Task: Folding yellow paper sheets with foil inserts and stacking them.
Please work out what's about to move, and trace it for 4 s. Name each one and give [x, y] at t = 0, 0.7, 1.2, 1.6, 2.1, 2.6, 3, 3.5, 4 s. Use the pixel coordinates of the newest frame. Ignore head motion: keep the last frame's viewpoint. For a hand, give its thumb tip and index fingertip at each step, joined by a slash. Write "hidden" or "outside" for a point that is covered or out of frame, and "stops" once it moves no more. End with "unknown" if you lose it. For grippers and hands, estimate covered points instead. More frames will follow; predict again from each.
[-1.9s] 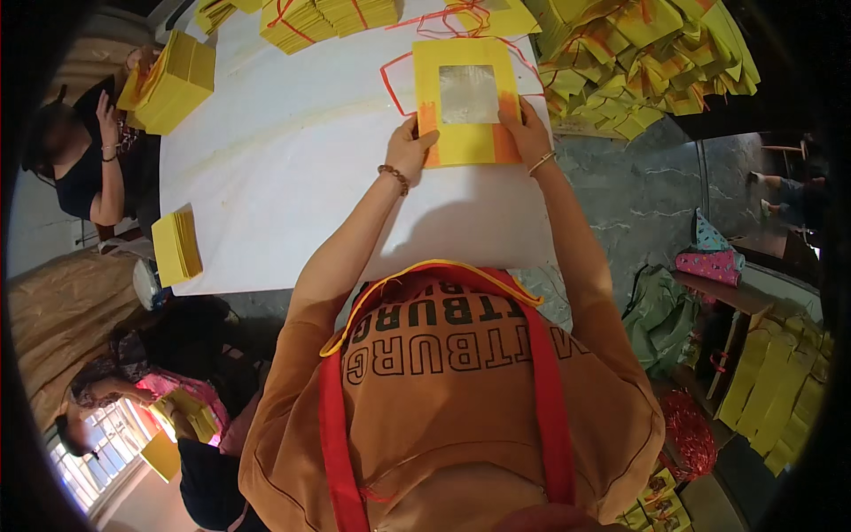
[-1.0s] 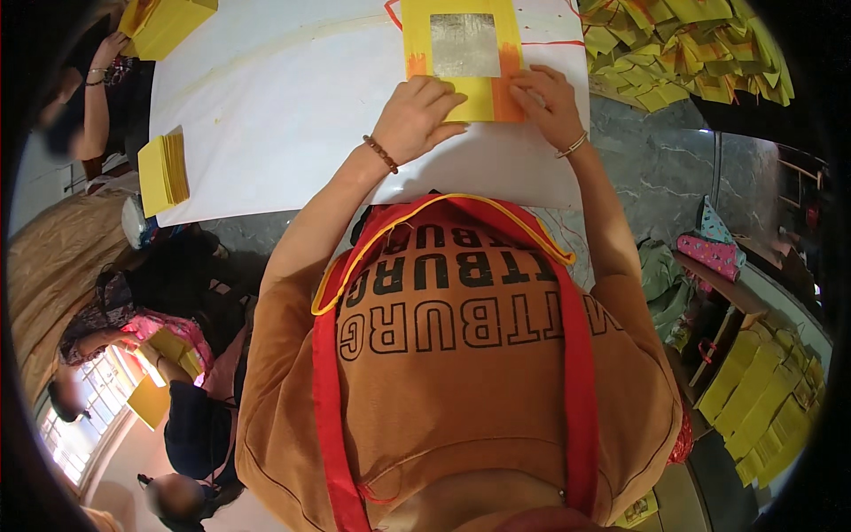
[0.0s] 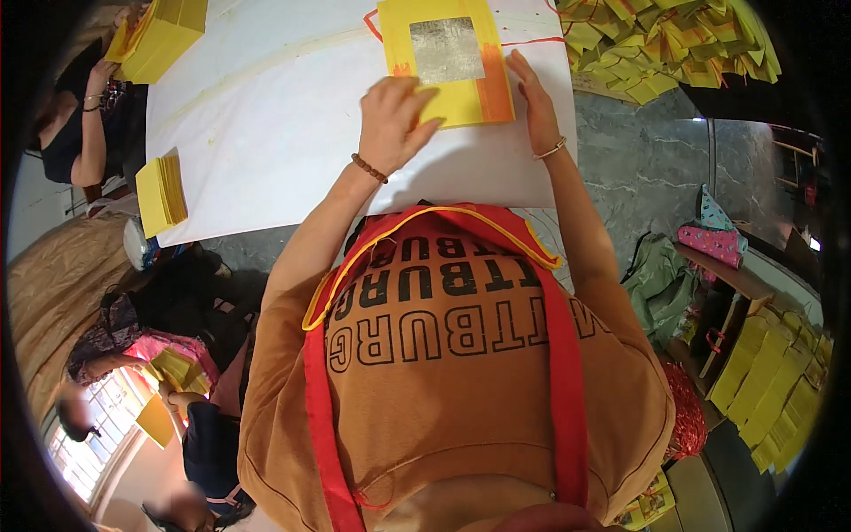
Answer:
left hand: [438, 123]/[433, 92] [440, 117]/[436, 109] [432, 104]/[427, 104] [433, 100]/[426, 103] [430, 101]/[427, 104] [433, 109]/[429, 105] [448, 118]/[450, 86] [447, 116]/[457, 83] [449, 120]/[463, 104]
right hand: [534, 78]/[514, 56] [511, 77]/[492, 68] [516, 77]/[488, 81] [498, 108]/[489, 70] [494, 116]/[487, 74] [495, 112]/[484, 79] [502, 87]/[490, 87] [504, 85]/[491, 83] [502, 93]/[490, 74]

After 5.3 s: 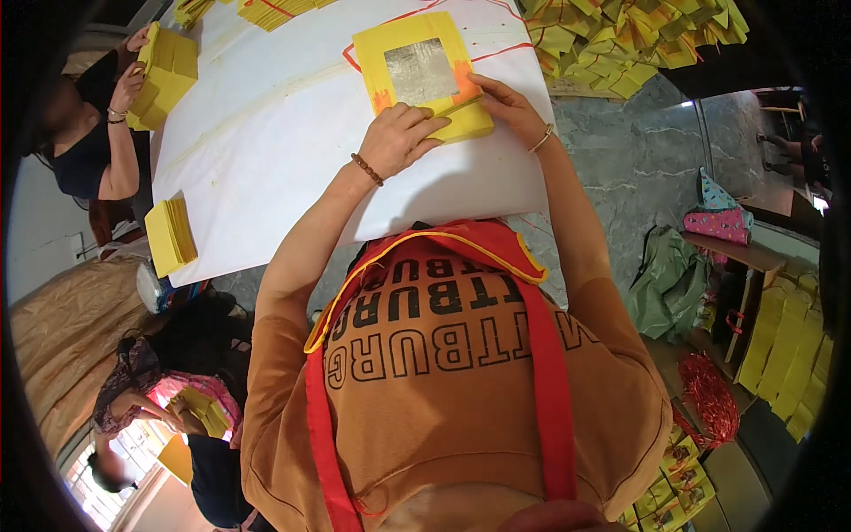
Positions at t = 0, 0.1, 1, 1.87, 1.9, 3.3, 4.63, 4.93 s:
thin batch of yellow foil sheets: [420, 72] [419, 73] [419, 73] [421, 73] [421, 72] [411, 67] [303, 150] [293, 141]
left hand: [437, 143]/[445, 122] [436, 142]/[445, 122] [430, 129]/[428, 128] [434, 133]/[432, 133] [434, 133]/[432, 133] [410, 125]/[413, 112] [264, 177]/[262, 168] [264, 171]/[263, 158]
right hand: [483, 101]/[471, 78] [483, 101]/[470, 79] [493, 89]/[471, 77] [487, 97]/[473, 78] [486, 99]/[473, 79] [418, 94]/[436, 68] [364, 116]/[338, 123] [336, 133]/[333, 114]

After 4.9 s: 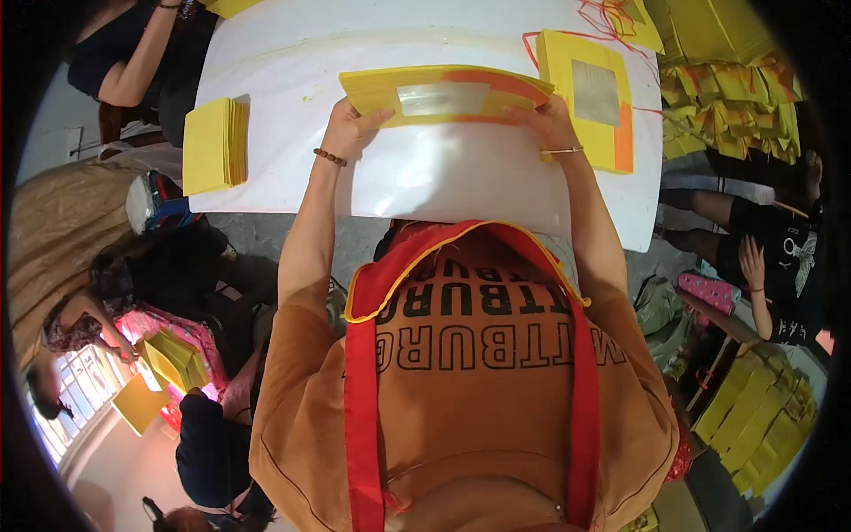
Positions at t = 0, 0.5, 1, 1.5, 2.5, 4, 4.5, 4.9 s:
thin batch of yellow foil sheets: [445, 97] [441, 105] [450, 127] [455, 114] [445, 136] [441, 122] stops
left hand: [390, 112]/[391, 97] [385, 113]/[386, 96] [397, 106]/[413, 75] [400, 151]/[414, 114] [398, 169]/[408, 158] [404, 132]/[386, 105] [417, 119]/[413, 92] [465, 138]/[466, 103]
right hand: [505, 114]/[502, 93] [516, 82]/[512, 90] [502, 118]/[494, 110] [491, 115]/[483, 114] [492, 177]/[485, 163] [480, 134]/[486, 122] stops

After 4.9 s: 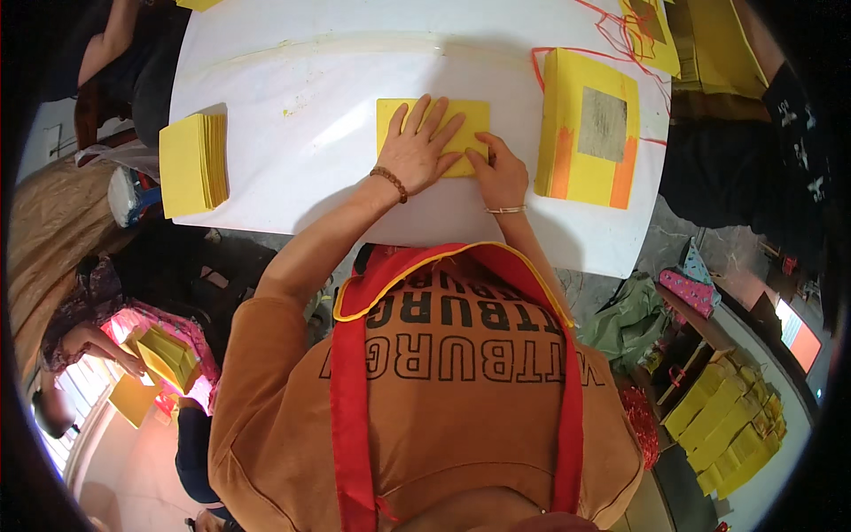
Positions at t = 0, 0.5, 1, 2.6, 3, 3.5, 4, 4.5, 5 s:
thin batch of yellow foil sheets: [432, 137] [430, 121] [428, 116] [427, 140] [434, 146] outside outside outside outside
left hand: [457, 155]/[461, 119] [427, 143]/[427, 105] [448, 140]/[435, 102] [431, 161]/[442, 131] [420, 147]/[440, 126] outside [451, 9]/outside [481, 25]/outside [485, 21]/outside
right hand: [473, 154]/[480, 140] [423, 164]/[439, 121] [426, 164]/[435, 126] [464, 154]/[474, 121] [506, 140]/[524, 108] [463, 159]/[483, 130] unknown

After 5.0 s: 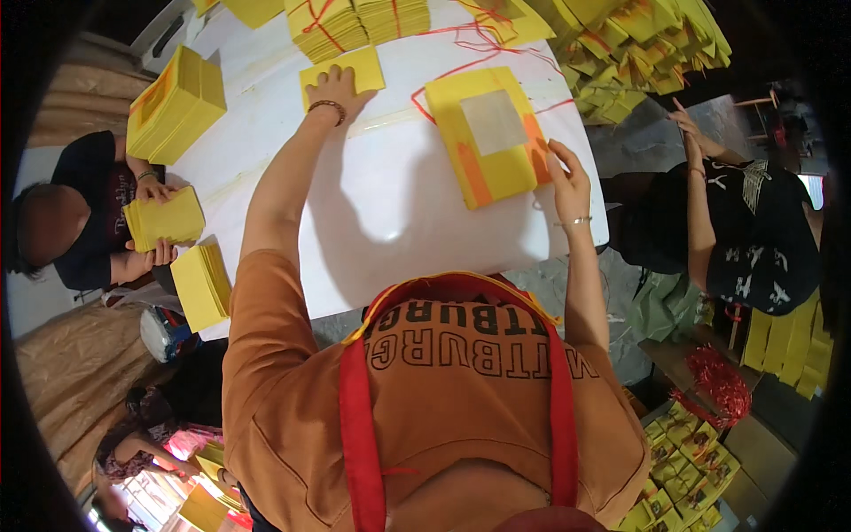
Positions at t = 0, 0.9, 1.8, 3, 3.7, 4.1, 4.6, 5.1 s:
left hand: [373, 94]/[349, 73] [493, 197]/[491, 173] [490, 173]/[486, 173] [484, 177]/[481, 180] [490, 176]/[483, 175] [487, 169]/[482, 171] [485, 174]/[483, 177] [491, 175]/[486, 175]
right hand: [550, 156]/[550, 142] [559, 143]/[544, 135] [549, 148]/[532, 140] [543, 147]/[530, 138] [544, 152]/[530, 141] [526, 175]/[524, 150] [542, 167]/[527, 150] [531, 172]/[524, 151]

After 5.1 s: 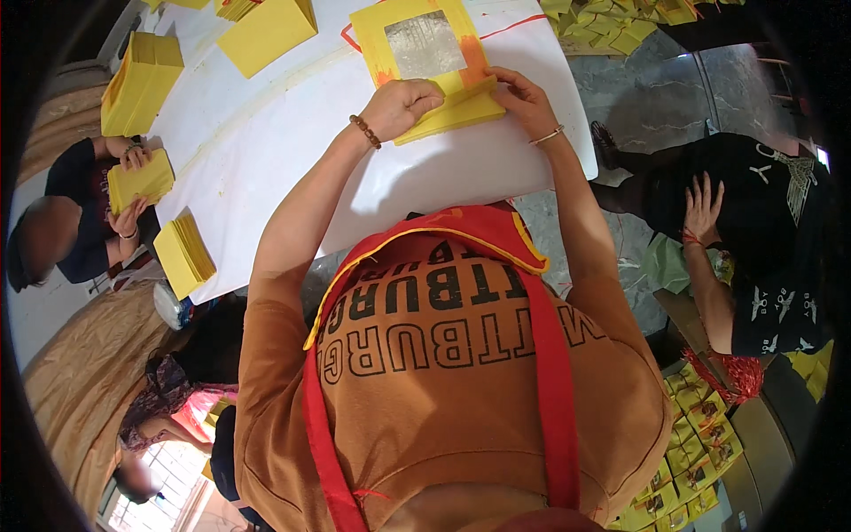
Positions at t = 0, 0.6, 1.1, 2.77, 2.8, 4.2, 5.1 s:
thin batch of yellow foil sheets: [425, 49] [425, 48] [427, 52] [340, 167] stops
left hand: [439, 101]/[437, 102] [441, 110]/[440, 91] [381, 105]/[402, 77] [309, 194]/[311, 195] [310, 193]/[309, 196] [350, 178]/[339, 150] [358, 206]/[333, 172]
right hand: [495, 94]/[486, 71] [493, 89]/[488, 75] [487, 93]/[487, 50] [372, 150]/[388, 144] [372, 149]/[388, 144] [329, 181]/[316, 150] [346, 178]/[333, 138]

